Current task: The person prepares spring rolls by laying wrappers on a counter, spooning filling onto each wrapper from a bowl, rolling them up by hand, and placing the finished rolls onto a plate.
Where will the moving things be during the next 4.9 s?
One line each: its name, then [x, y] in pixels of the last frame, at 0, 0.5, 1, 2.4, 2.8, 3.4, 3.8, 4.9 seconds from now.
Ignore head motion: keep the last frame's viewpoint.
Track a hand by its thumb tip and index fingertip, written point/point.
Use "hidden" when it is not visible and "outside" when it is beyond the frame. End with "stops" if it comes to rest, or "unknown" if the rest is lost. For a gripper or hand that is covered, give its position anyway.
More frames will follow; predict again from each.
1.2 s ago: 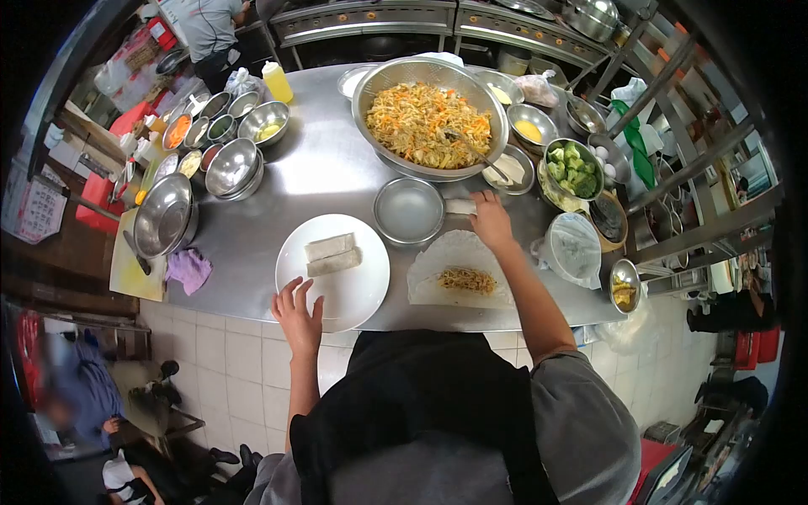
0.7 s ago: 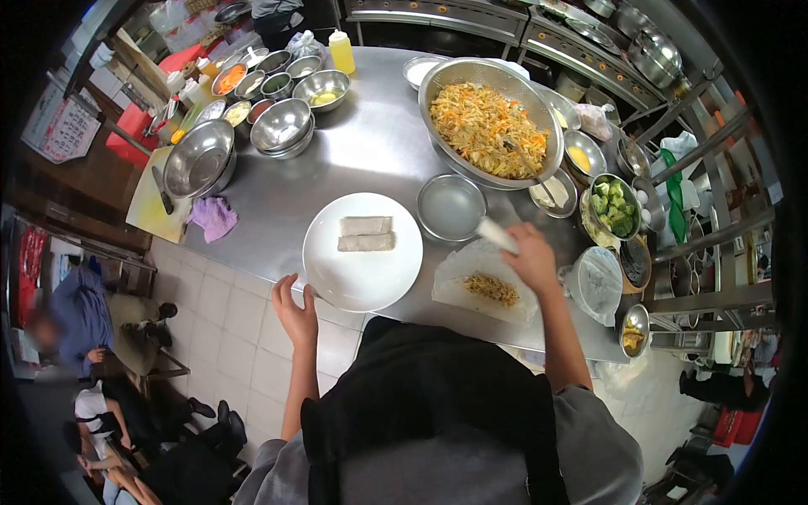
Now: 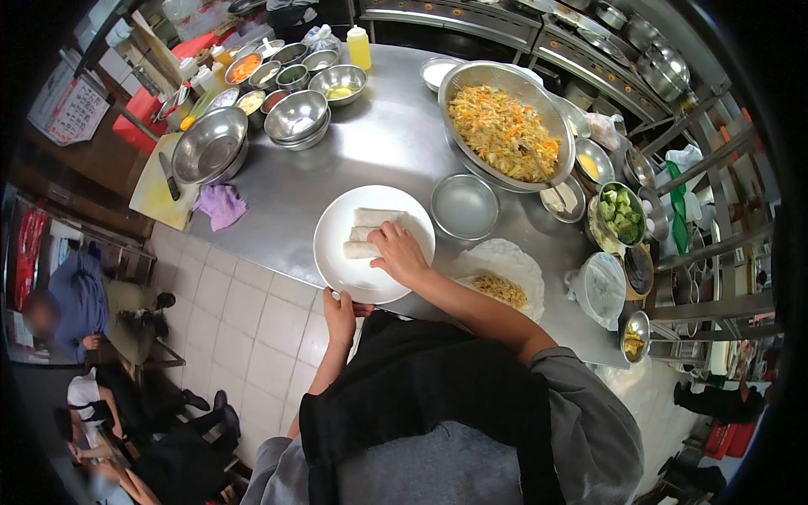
finished spring roll: [364, 250] [367, 222] stops
round white plate: [374, 244] [368, 216] stops
left hand: [343, 288]/[339, 285] [333, 259]/[327, 277] [456, 280]/[444, 265] [486, 304]/[498, 279] [501, 307]/[510, 282] [456, 285]/[443, 277] [478, 285]/[468, 282] [498, 305]/[506, 290]
right hand: [374, 263]/[373, 241] [531, 256]/[533, 251] [538, 311]/[551, 305] [512, 313]/[517, 291] [526, 299]/[525, 294] [489, 295]/[490, 283] [485, 295]/[486, 284] [540, 314]/[551, 308]

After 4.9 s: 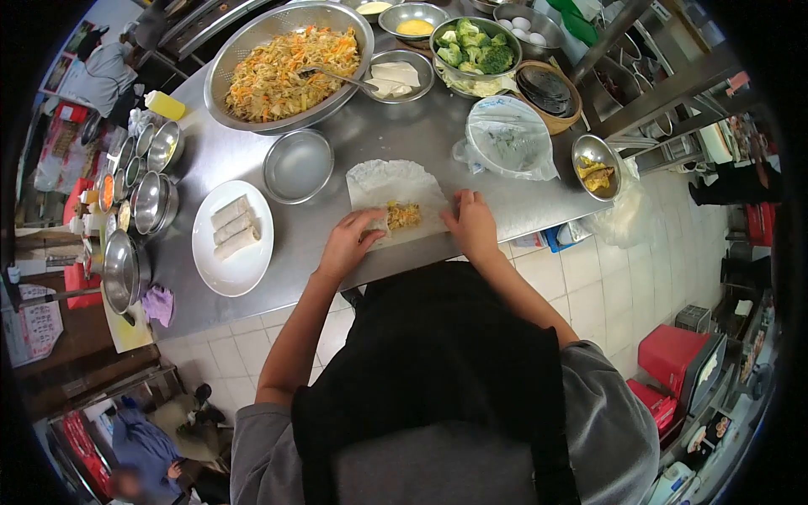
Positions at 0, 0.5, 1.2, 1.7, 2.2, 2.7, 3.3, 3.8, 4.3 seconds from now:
spring roll wrapper with filling: [399, 208] [386, 205] [381, 205] [380, 203] [380, 200] stops
left hand: [383, 235]/[381, 216] [383, 238]/[387, 216] [377, 239]/[383, 226] [387, 246]/[385, 238] [388, 241]/[384, 235] [385, 247]/[382, 228] [381, 231]/[384, 215] [374, 231]/[393, 211] [377, 226]/[392, 208]
right hand: [446, 212]/[456, 197] [416, 218]/[419, 203] [409, 226]/[396, 210] [403, 237]/[400, 226] [412, 241]/[401, 229] [406, 233]/[398, 226] [401, 221]/[396, 213] [399, 217]/[387, 193] [412, 244]/[395, 230]

